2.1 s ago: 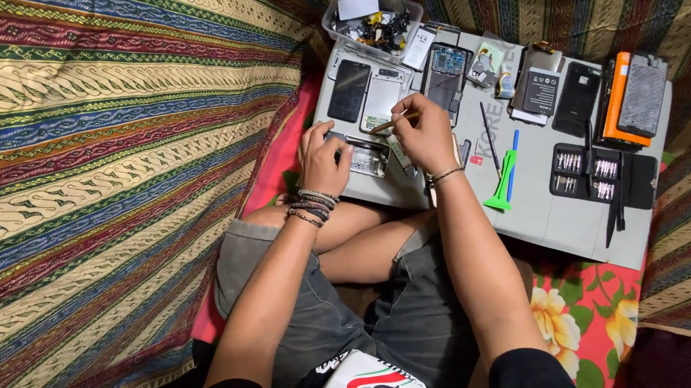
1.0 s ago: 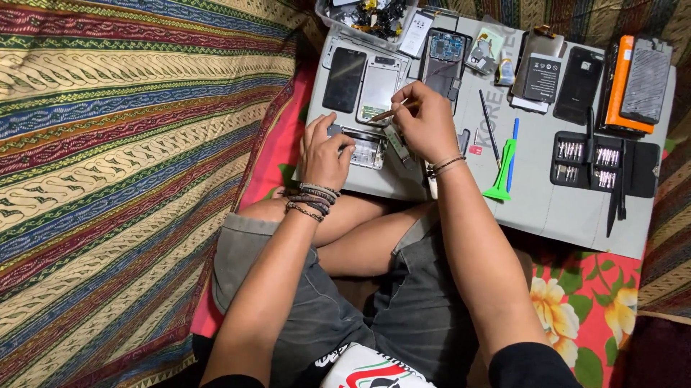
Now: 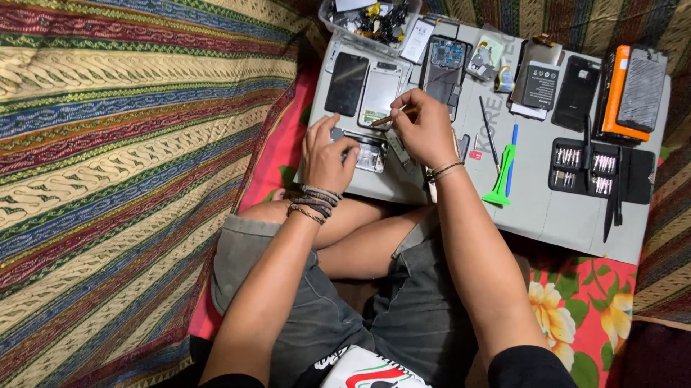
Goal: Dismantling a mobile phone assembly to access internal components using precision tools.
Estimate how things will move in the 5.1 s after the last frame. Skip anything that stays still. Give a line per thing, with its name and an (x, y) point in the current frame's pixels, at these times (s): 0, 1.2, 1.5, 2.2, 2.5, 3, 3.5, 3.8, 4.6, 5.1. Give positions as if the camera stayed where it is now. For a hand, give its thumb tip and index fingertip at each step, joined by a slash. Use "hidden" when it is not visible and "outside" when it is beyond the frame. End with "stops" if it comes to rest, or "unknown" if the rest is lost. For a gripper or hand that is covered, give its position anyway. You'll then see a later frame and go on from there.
slim copper-colored precision screwdriver: (391, 117) (352, 131) (348, 131) (340, 133) hidden hidden hidden hidden (341, 124) (347, 123)
left hand: (356, 149)/(355, 147) (325, 146)/(322, 136) (325, 146)/(322, 135) (325, 145)/(326, 125) (324, 145)/(327, 127) (322, 146)/(326, 125) (321, 144)/(325, 124) (322, 144)/(324, 125) (322, 147)/(326, 125) (324, 146)/(330, 131)
right hand: (395, 115)/(393, 112) (358, 132)/(353, 123) (356, 132)/(350, 124) (348, 126)/(344, 120) (347, 124)/(347, 125) (342, 119)/(343, 118) (344, 124)/(343, 123) (345, 124)/(347, 123) (346, 129)/(344, 120) (352, 129)/(353, 119)

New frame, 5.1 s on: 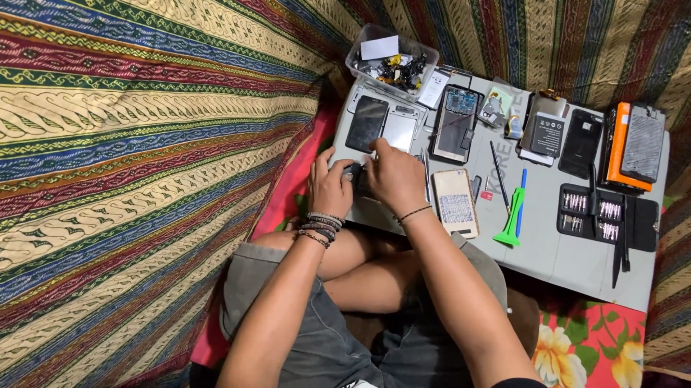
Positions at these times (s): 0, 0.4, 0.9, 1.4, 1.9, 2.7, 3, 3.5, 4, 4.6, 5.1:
slim copper-colored precision screwdriver: (370, 157) (371, 160) (374, 163) (378, 165) (384, 166) (402, 158) (401, 156) (407, 155) (411, 152) (424, 154) (487, 202)
left hand: (345, 177)/(351, 162) (349, 177)/(351, 165) (352, 180)/(352, 167) (357, 176)/(358, 173) (361, 181)/(357, 181) (359, 178)/(354, 181) (361, 187)/(358, 185) (360, 186)/(359, 186) (358, 186)/(357, 184) (360, 200)/(361, 196) (361, 270)/(360, 258)
right hand: (375, 163)/(376, 154) (372, 164)/(374, 157) (385, 165)/(381, 155) (386, 166)/(382, 156) (396, 164)/(391, 153) (412, 158)/(403, 147) (411, 157)/(404, 146) (419, 155)/(414, 144) (424, 151)/(418, 142) (433, 158)/(423, 158) (486, 221)/(482, 211)

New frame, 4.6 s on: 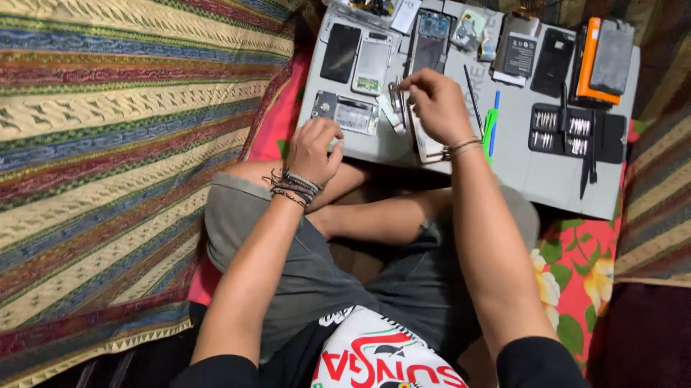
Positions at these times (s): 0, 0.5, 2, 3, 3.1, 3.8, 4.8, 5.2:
slim copper-colored precision screwdriver: (404, 87) (473, 136) (495, 151) (491, 150) (491, 150) (493, 141) (489, 140) (485, 139)
left hand: (337, 143)/(338, 138) (351, 221)/(350, 209) (414, 199)/(391, 206) (397, 203)/(384, 214) (397, 203)/(386, 214) (401, 205)/(389, 217) (410, 198)/(395, 212) (402, 199)/(388, 215)
right hand: (414, 91)/(403, 91) (473, 157)/(469, 146) (493, 170)/(487, 159) (492, 168)/(486, 159) (491, 168)/(486, 159) (493, 158)/(487, 150) (490, 157)/(484, 150) (485, 157)/(480, 151)

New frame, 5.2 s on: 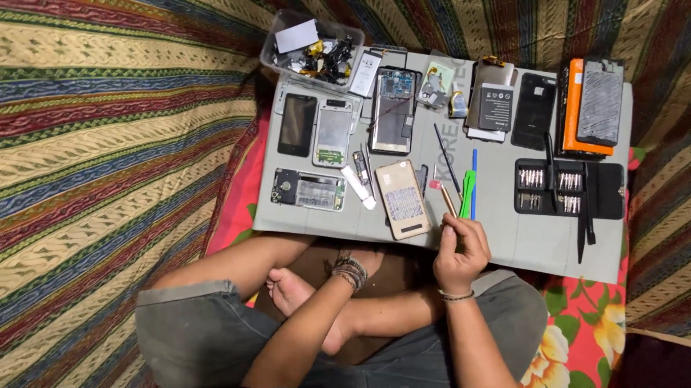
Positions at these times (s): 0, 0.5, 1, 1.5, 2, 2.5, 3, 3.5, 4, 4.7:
slim copper-colored precision screwdriver: (449, 203) (449, 203) (449, 209) (447, 207) (443, 211) (411, 214) (390, 213) (395, 214) stops
left hand: (382, 247)/(370, 263) (384, 250)/(369, 265) (370, 241)/(364, 246) (375, 238)/(369, 246) (364, 257)/(366, 243) (313, 209)/(307, 193) (291, 196)/(283, 181) (303, 189)/(295, 175) (321, 175)/(325, 162) (322, 178)/(324, 161)
right hand: (451, 222)/(446, 215) (451, 223)/(444, 215) (453, 229)/(445, 221) (451, 227)/(443, 219) (443, 232)/(439, 222) (412, 234)/(408, 223) (390, 240)/(386, 223) (394, 239)/(391, 223) stops

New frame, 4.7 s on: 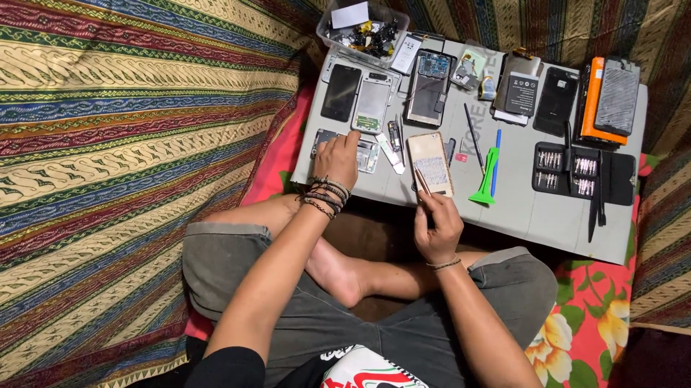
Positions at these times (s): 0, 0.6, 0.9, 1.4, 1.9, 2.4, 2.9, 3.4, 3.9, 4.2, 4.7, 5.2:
slim copper-colored precision screwdriver: (423, 183) (408, 186) (391, 177) (356, 164) (338, 155) (334, 154) (330, 151) (329, 147) (326, 139) (335, 138) (337, 147) (338, 150)
left hand: (352, 152)/(357, 135) (355, 157)/(355, 139) (340, 154)/(339, 137) (326, 170)/(321, 147) (324, 164)/(319, 152) (325, 164)/(321, 155) (322, 171)/(321, 155) (324, 164)/(318, 157) stops
right hand: (421, 205)/(418, 192) (407, 206)/(403, 192) (393, 197)/(386, 184) (366, 176)/(358, 165) (340, 158)/(338, 154) (338, 153)/(341, 154) (332, 147)/(333, 141) (335, 146)/(333, 136) (332, 142)/(327, 132) (341, 141)/(334, 127) (344, 151)/(338, 136) (341, 156)/(335, 141)

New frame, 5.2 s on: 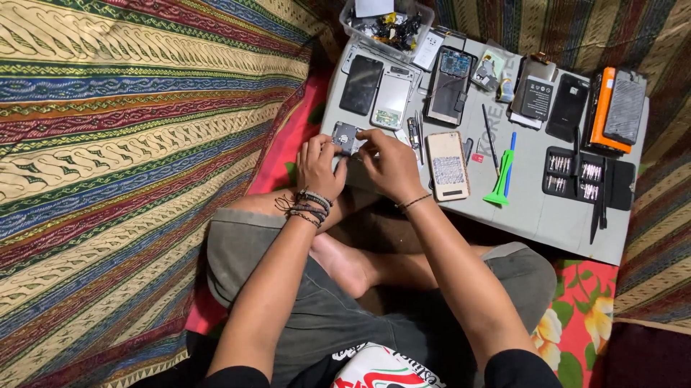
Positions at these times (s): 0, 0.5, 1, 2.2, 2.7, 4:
slim copper-colored precision screwdriver: (362, 148) (359, 150) (357, 149) (360, 146) (347, 145) (343, 146)

